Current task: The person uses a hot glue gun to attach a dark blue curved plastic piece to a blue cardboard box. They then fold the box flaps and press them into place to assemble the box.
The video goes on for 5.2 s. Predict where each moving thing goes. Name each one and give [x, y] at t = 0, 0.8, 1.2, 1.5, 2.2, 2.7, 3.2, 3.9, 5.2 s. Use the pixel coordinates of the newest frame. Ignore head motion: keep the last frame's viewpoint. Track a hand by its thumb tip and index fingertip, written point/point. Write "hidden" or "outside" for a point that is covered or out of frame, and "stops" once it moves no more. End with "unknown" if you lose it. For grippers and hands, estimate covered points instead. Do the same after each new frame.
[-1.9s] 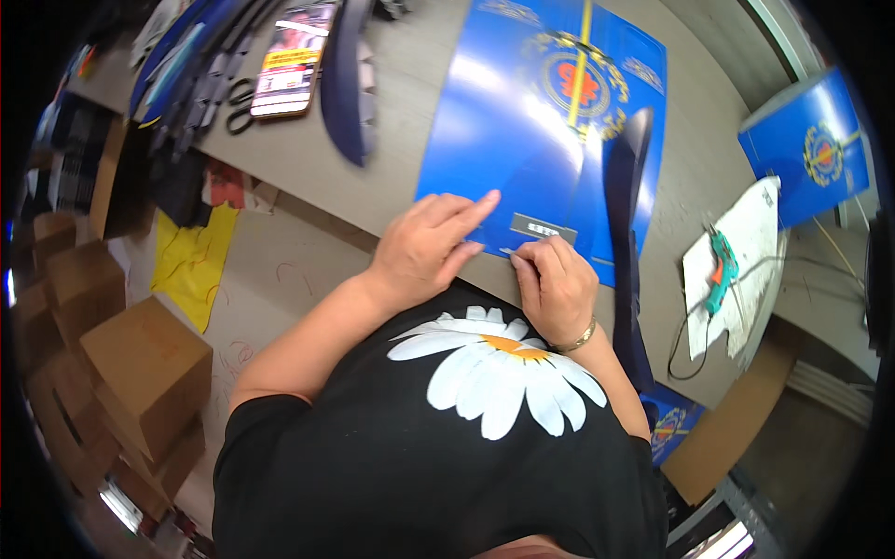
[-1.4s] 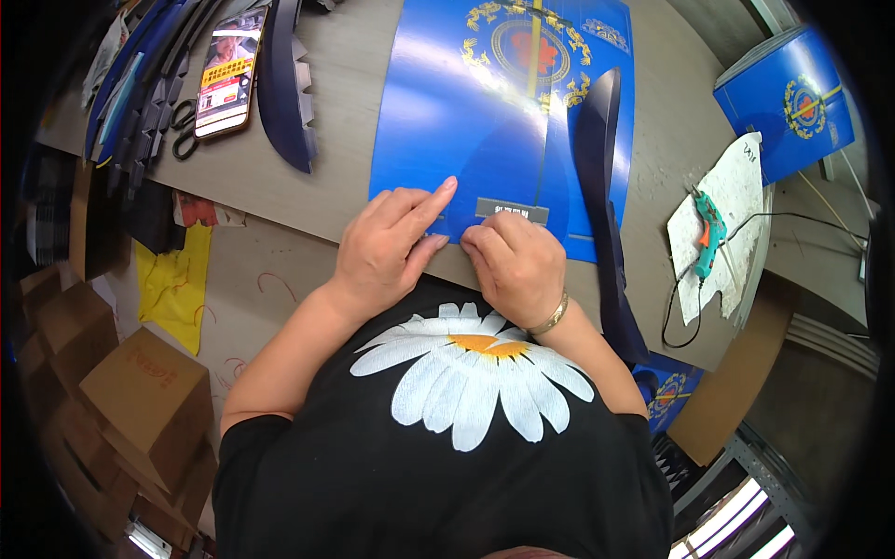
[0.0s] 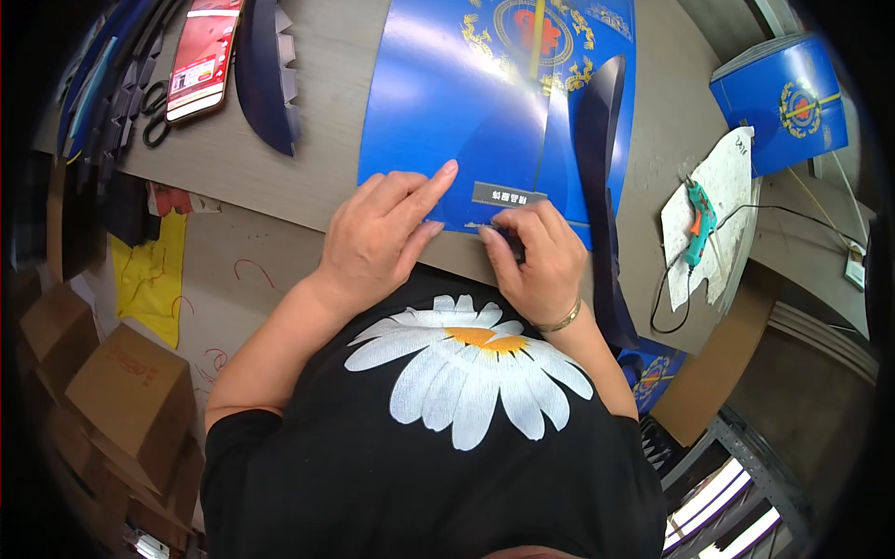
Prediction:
right hand: [482, 230]/[502, 226] [475, 231]/[486, 211] [476, 228]/[484, 213] [487, 222]/[491, 209] [487, 226]/[491, 209] [485, 224]/[485, 207] [476, 227]/[483, 221] [503, 235]/[509, 229] [493, 231]/[495, 212]

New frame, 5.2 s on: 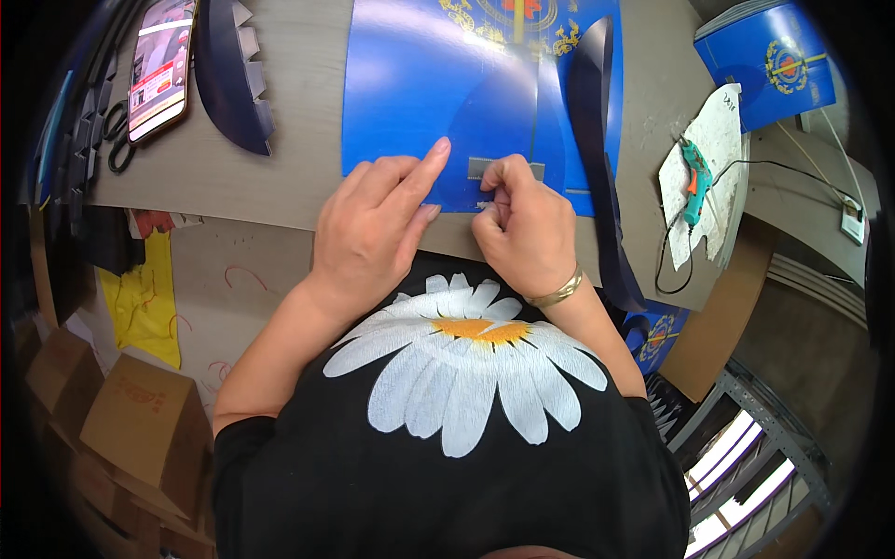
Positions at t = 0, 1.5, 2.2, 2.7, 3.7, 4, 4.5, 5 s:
blue printed cardboard box panel: [481, 87] [483, 89] [485, 89] [488, 88] [490, 44] [481, 50] [484, 69] [489, 73]
left hand: [425, 209]/[452, 144] [418, 208]/[443, 146] [415, 208]/[441, 143] [418, 207]/[443, 143] [446, 197]/[475, 143] [481, 173]/[511, 127] [468, 170]/[511, 128] [461, 172]/[506, 129]
right hand: [490, 207]/[490, 187] [481, 214]/[484, 206] [482, 215]/[485, 205] [484, 226]/[490, 219] [491, 203]/[498, 196] [485, 204]/[488, 201] [486, 218]/[497, 202] [482, 219]/[485, 214]

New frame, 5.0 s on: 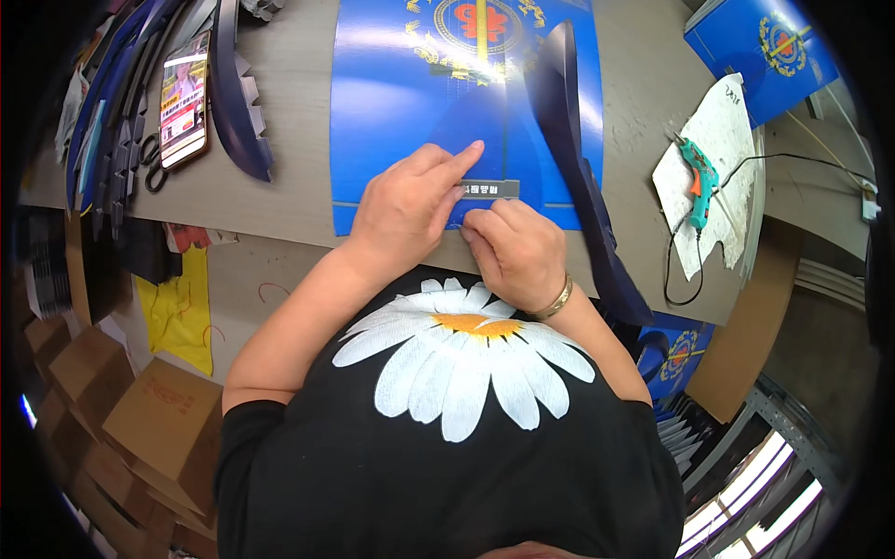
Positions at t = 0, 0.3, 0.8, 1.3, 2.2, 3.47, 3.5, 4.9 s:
right hand: [472, 231]/[472, 225] [481, 230]/[488, 221] [468, 293]/[484, 285] [470, 222]/[501, 213] [483, 221]/[499, 214] [482, 224]/[501, 215] [482, 224]/[501, 215] [494, 225]/[509, 221]

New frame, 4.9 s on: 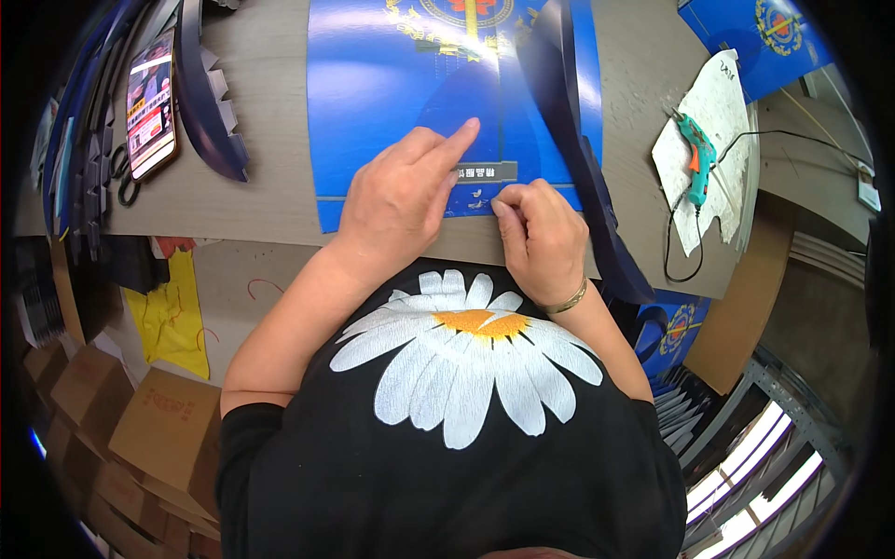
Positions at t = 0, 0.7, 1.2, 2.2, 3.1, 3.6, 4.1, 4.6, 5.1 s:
right hand: [490, 209]/[506, 204] [478, 206]/[490, 203] [475, 207]/[493, 203] [478, 205]/[489, 198] [478, 201]/[484, 200] [486, 205]/[498, 203] [482, 203]/[492, 202] stops

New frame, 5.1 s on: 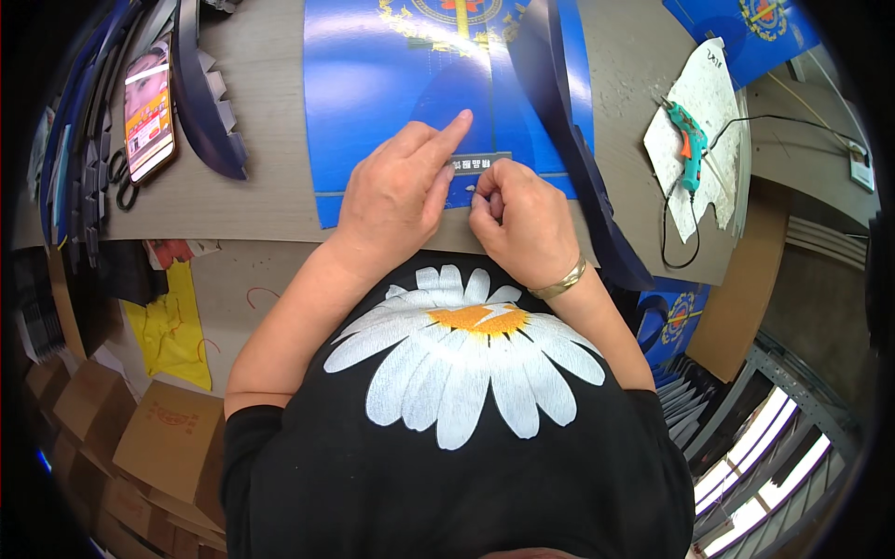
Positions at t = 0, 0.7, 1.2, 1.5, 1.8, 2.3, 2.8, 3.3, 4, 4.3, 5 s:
blue printed cardboard box panel: [446, 77] [448, 76] [449, 71] [457, 72] stops
left hand: [442, 169]/[474, 114] [440, 168]/[476, 113] [440, 165]/[475, 113] [443, 170]/[475, 125] [482, 193]/[515, 151] [480, 182]/[508, 140] [472, 187]/[505, 127] [469, 186]/[507, 138] [471, 188]/[501, 129] stops
right hand: [480, 201]/[487, 192] [483, 194]/[488, 179] [477, 197]/[488, 194] [537, 285]/[533, 273] [540, 247]/[546, 236] [500, 188]/[512, 182] [502, 188]/[513, 184] stops

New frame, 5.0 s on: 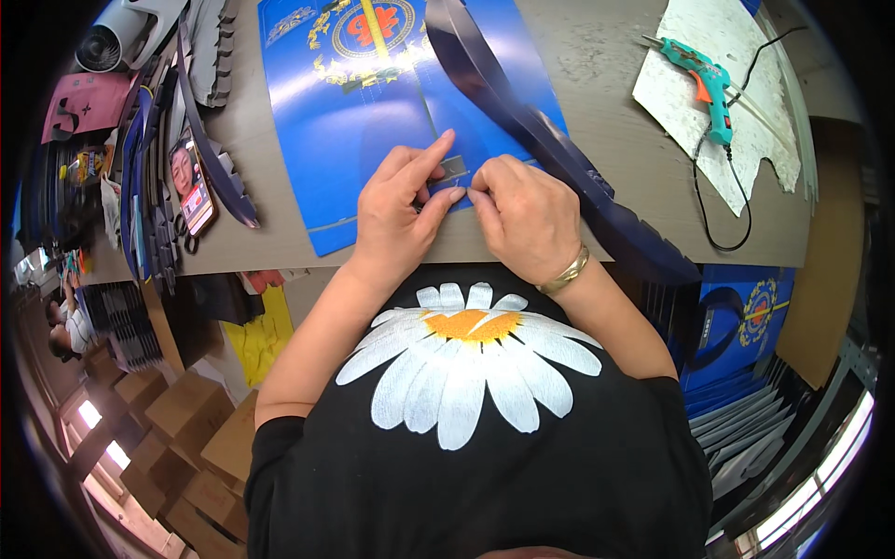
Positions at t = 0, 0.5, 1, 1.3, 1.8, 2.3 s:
left hand: [453, 194]/[455, 133] [455, 198]/[467, 143] [444, 185]/[451, 130] [450, 192]/[463, 139] [455, 221]/[479, 173] [487, 315]/[509, 273]
right hand: [474, 195]/[484, 191] [477, 189]/[487, 186] [477, 191]/[486, 187] [476, 188]/[486, 187] [476, 187]/[486, 182] [505, 163]/[501, 152]

